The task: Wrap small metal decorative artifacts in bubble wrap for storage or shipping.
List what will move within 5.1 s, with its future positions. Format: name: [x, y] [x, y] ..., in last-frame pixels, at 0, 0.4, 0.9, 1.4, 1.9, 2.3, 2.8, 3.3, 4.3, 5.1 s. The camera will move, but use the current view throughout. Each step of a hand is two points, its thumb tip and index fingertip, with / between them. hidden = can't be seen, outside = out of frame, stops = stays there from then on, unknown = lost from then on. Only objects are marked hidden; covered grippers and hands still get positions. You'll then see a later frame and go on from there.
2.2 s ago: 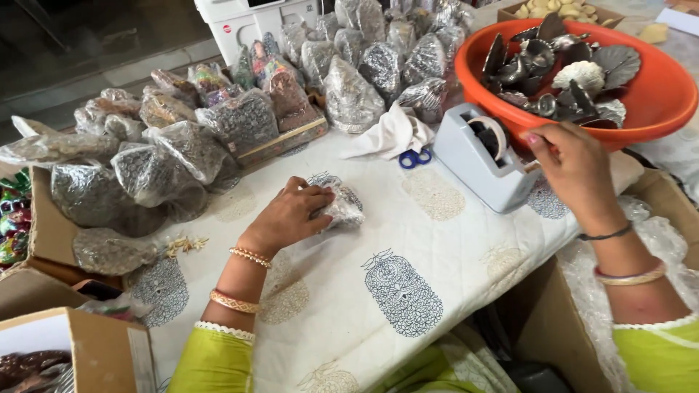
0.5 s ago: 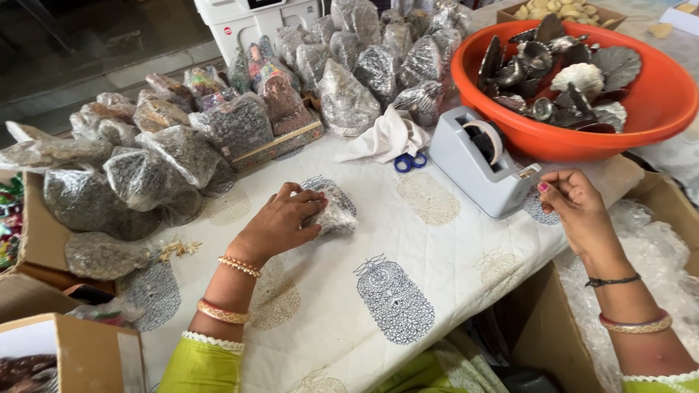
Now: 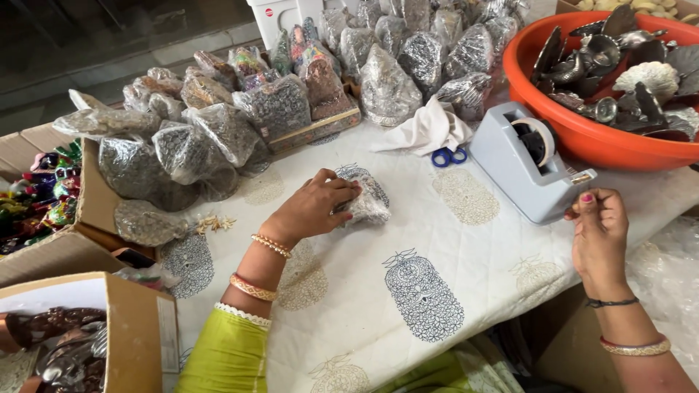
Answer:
left hand: [350, 220]/[359, 194] [350, 218]/[359, 185] [352, 222]/[360, 192] [351, 221]/[360, 196] [351, 218]/[362, 183] [354, 221]/[366, 179] [353, 218]/[357, 184] [354, 220]/[358, 190] [355, 221]/[358, 177] [357, 222]/[358, 174]
right hand: [588, 195]/[584, 198] [585, 201]/[584, 205] [411, 187]/[414, 188] [365, 187]/[369, 181] [363, 192]/[364, 175] [363, 191]/[368, 171] [366, 190]/[365, 175] [372, 196]/[366, 175] [372, 189]/[369, 178] [374, 178]/[373, 172]

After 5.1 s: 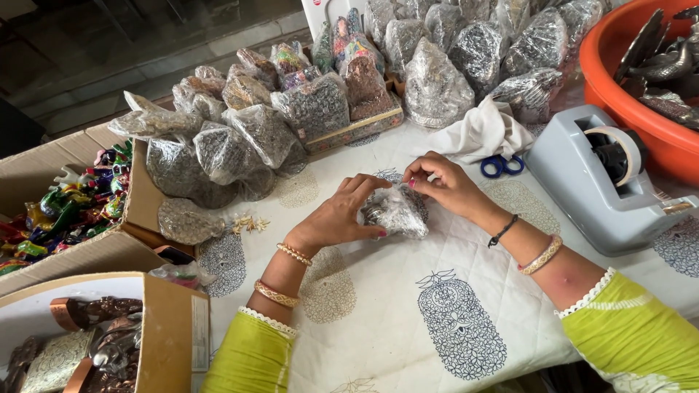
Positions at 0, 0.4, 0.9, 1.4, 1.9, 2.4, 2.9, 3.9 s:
left hand: [387, 238]/[390, 186] [383, 238]/[389, 194] [383, 238]/[380, 162] [383, 239]/[379, 162] [383, 237]/[379, 168] stops
right hand: [409, 189]/[408, 182] [402, 195]/[394, 183] [396, 197]/[389, 189] [395, 194]/[389, 183] [394, 195]/[389, 186] [393, 196]/[388, 183] [393, 198]/[388, 186] [393, 198]/[392, 189]

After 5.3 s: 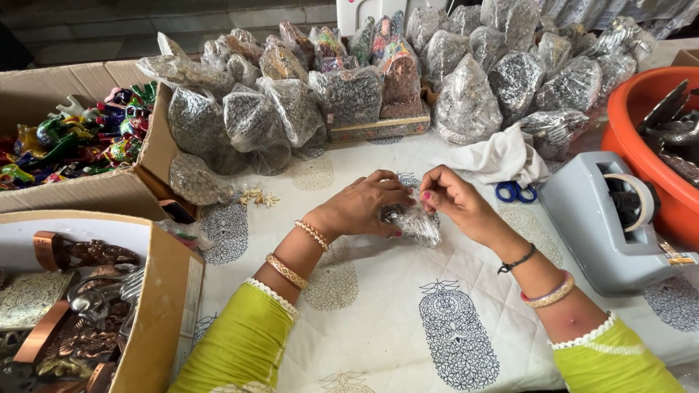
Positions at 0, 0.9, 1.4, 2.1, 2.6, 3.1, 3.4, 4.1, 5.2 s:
right hand: [425, 195]/[423, 194] [417, 208]/[415, 199] [415, 210]/[414, 194] [415, 212]/[417, 206] [417, 214]/[412, 200] [419, 215]/[414, 197] [421, 217]/[413, 199] stops

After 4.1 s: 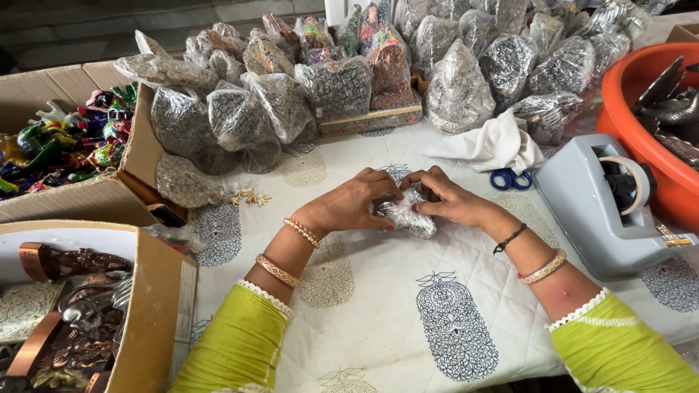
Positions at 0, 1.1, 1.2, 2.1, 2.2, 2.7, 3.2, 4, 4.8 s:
left hand: [391, 230]/[400, 198] [392, 230]/[407, 185] [391, 230]/[407, 185] [391, 230]/[406, 189] [392, 229]/[406, 187] [392, 230]/[405, 181] [393, 230]/[407, 182] [392, 231]/[407, 188] [394, 233]/[400, 183]
right hand: [416, 211]/[405, 187] [419, 212]/[407, 183] [419, 213]/[406, 183] [424, 194]/[413, 178] [421, 192]/[412, 180] [419, 189]/[411, 183] [419, 189]/[411, 183] [426, 177]/[427, 180] [415, 195]/[411, 187]

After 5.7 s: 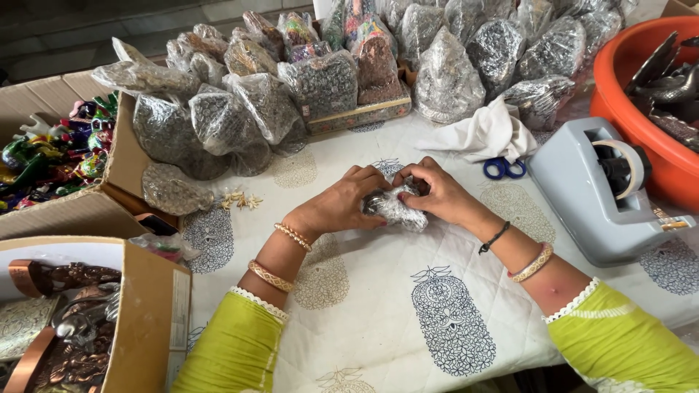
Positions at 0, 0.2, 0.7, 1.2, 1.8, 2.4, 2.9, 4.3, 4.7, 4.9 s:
small metal artifact in clear plastic wrap: [398, 207] [397, 206] [398, 205] [397, 207] [396, 211] [397, 213] [400, 217] [399, 216] [400, 222] [404, 224]
left hand: [384, 226]/[391, 189] [385, 225]/[391, 189] [386, 226]/[388, 184] [384, 224]/[397, 189] [384, 226]/[397, 189] [385, 222]/[398, 192] [395, 232]/[399, 198] [390, 235]/[395, 201] [393, 243]/[394, 203] [393, 232]/[395, 194]
right hand: [401, 202]/[398, 186] [401, 200]/[398, 186] [417, 179]/[406, 180] [416, 181]/[408, 179] [403, 199]/[403, 189] [404, 198]/[405, 192] [403, 207]/[406, 195] [521, 183]/[528, 178] [659, 224]/[669, 222] [656, 220]/[644, 224]

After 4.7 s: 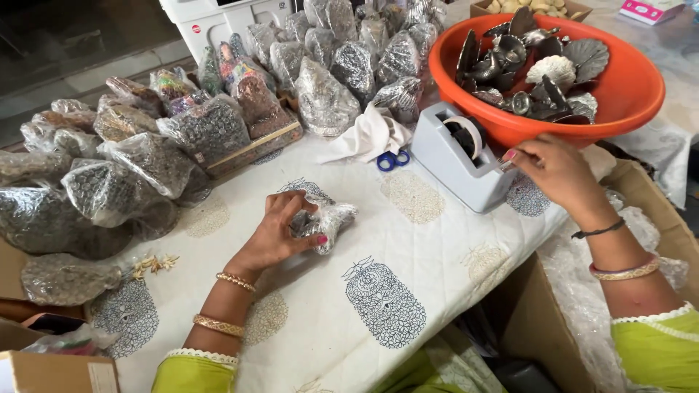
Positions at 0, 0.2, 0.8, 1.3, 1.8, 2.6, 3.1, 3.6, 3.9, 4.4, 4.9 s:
left hand: [324, 245]/[314, 211] [320, 236]/[313, 203] [311, 241]/[316, 219] [309, 250]/[316, 220] [307, 254]/[316, 219] [318, 249]/[321, 215] [322, 248]/[317, 215] [322, 249]/[316, 214] [322, 250]/[315, 212] [329, 217]/[311, 198] [327, 212]/[315, 196]
right hand: [510, 158]/[517, 154] [507, 156]/[503, 162] [511, 155]/[514, 158] [524, 159]/[521, 159] [530, 175]/[528, 171] [441, 203]/[442, 197] [331, 213]/[337, 211] [323, 216]/[331, 210] [325, 218]/[327, 196] [333, 217]/[332, 193] [338, 219]/[336, 196]

